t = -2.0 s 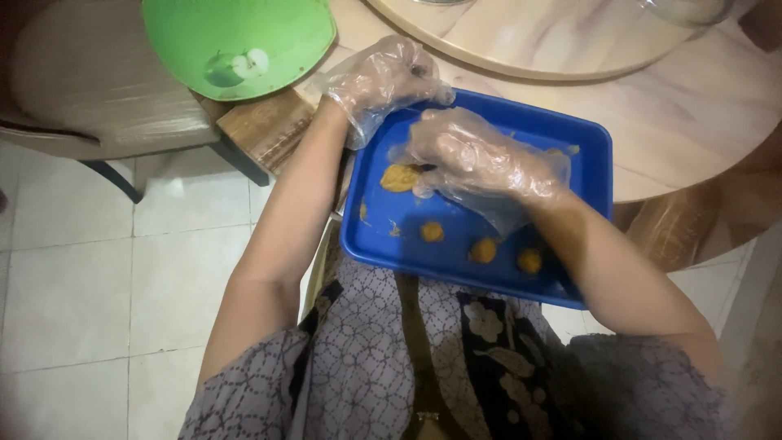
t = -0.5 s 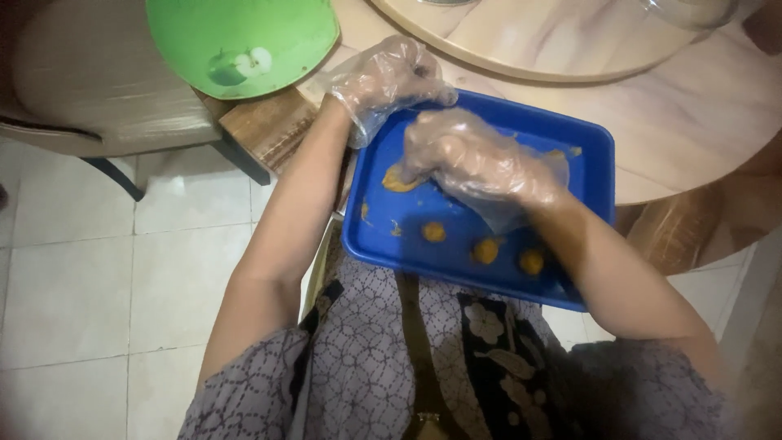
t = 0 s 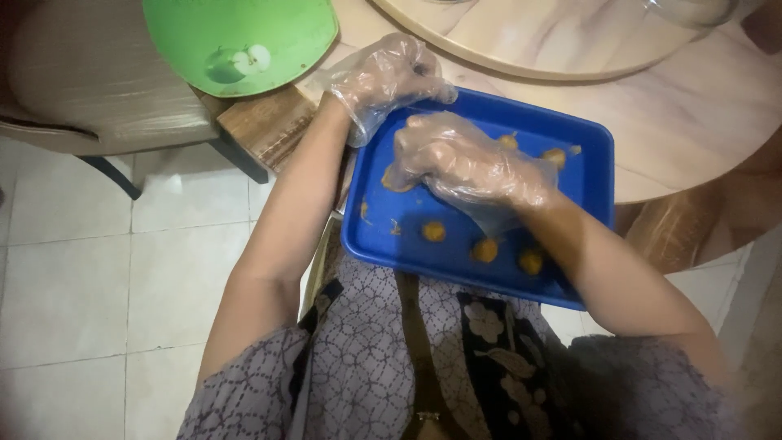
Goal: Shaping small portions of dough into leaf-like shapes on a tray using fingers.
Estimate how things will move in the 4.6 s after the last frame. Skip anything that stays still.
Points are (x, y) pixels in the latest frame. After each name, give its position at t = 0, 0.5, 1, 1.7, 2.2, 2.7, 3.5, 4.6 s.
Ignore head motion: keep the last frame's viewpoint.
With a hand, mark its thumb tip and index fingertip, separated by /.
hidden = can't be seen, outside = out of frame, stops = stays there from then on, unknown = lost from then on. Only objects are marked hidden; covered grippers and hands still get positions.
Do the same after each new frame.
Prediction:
leaf-shaped dough piece: (398, 178) (400, 181) (398, 180) (415, 176) (420, 175) (411, 174) (404, 176) (401, 179)
left hand: (459, 95)/(416, 97) (456, 95)/(414, 96) (460, 96)/(431, 103) (459, 93)/(436, 98) (465, 96)/(435, 101) (447, 81)/(432, 95) (451, 86)/(438, 103) (458, 97)/(414, 96)
right hand: (399, 176)/(425, 187) (408, 144)/(393, 169) (385, 190)/(390, 178) (406, 151)/(393, 163) (394, 142)/(425, 178) (429, 131)/(385, 125) (403, 139)/(370, 129) (425, 160)/(388, 172)

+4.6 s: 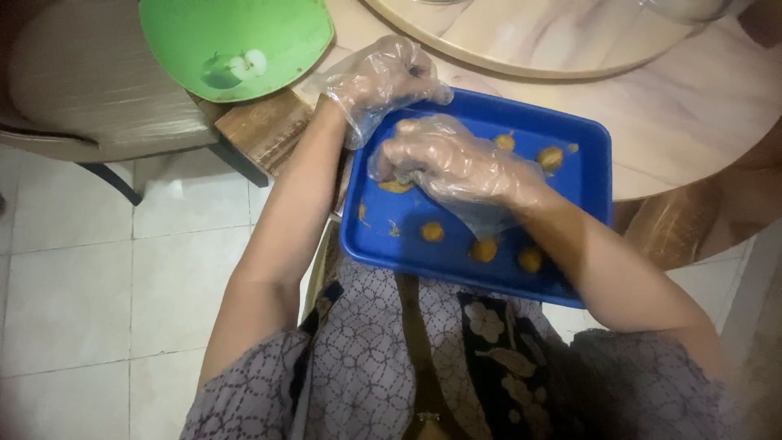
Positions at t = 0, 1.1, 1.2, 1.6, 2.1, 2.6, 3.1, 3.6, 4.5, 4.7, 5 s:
left hand: (454, 98)/(410, 98) (453, 96)/(417, 102) (451, 98)/(411, 100) (445, 90)/(421, 103) (454, 93)/(415, 99) (449, 90)/(416, 100) (451, 93)/(416, 101) (435, 84)/(409, 91) (369, 216)/(368, 211) (365, 215)/(362, 238) (362, 208)/(369, 235)
right hand: (422, 161)/(385, 174) (435, 153)/(404, 176) (428, 164)/(402, 176) (438, 156)/(410, 164) (444, 151)/(402, 158) (428, 151)/(392, 157) (416, 150)/(381, 155) (433, 126)/(400, 126) (546, 120)/(518, 121) (553, 145)/(512, 129) (548, 138)/(520, 124)

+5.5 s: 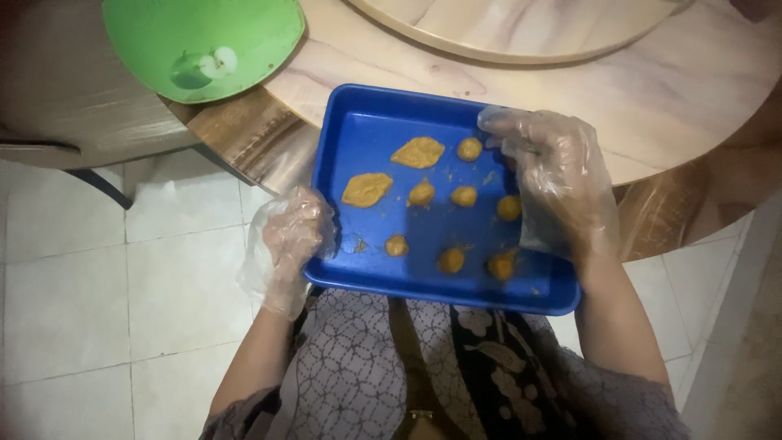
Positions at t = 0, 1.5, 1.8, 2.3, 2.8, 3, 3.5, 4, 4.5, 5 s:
orange dough ball: (396, 246) (396, 246) (396, 246) (396, 246) (396, 246) (396, 246) (401, 256) (414, 262) stops
left hand: (328, 211)/(335, 235) (344, 242)/(333, 262) (343, 246)/(343, 249) (335, 241)/(334, 244) (331, 237)/(332, 248) (335, 247)/(332, 263) (338, 240)/(336, 255) (336, 243)/(332, 261) (328, 242)/(327, 264) (336, 241)/(329, 261)
right hand: (505, 133)/(484, 140) (548, 133)/(527, 126) (544, 130)/(523, 125) (499, 137)/(472, 138) (479, 148)/(452, 136) (459, 201)/(419, 201) (435, 268)/(383, 277) (452, 207)/(406, 195) (441, 200)/(414, 201) (426, 212)/(398, 211)

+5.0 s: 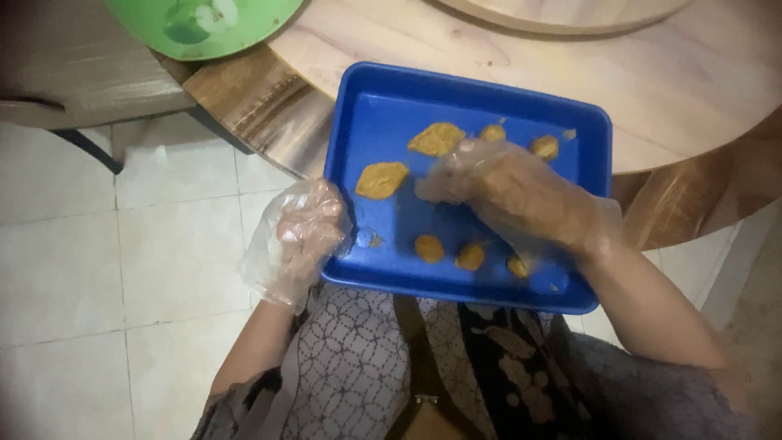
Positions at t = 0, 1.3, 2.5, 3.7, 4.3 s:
left hand: (353, 225)/(343, 245) (351, 212)/(346, 244) (344, 204)/(342, 234) stops
right hand: (455, 198)/(421, 194) (446, 172)/(450, 206) (427, 195)/(434, 164) (419, 207)/(433, 174) (414, 206)/(426, 190)

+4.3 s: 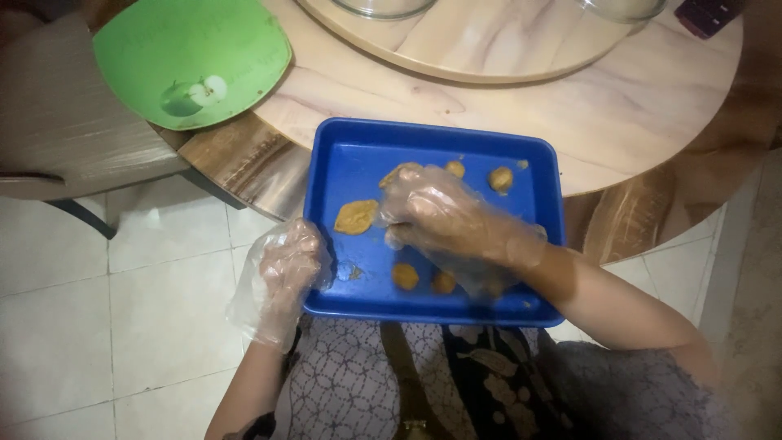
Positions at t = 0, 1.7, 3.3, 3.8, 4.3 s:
right hand: (386, 239)/(395, 224) (447, 175)/(428, 155) (445, 165)/(435, 165) (425, 240)/(418, 213) (433, 222)/(420, 207)

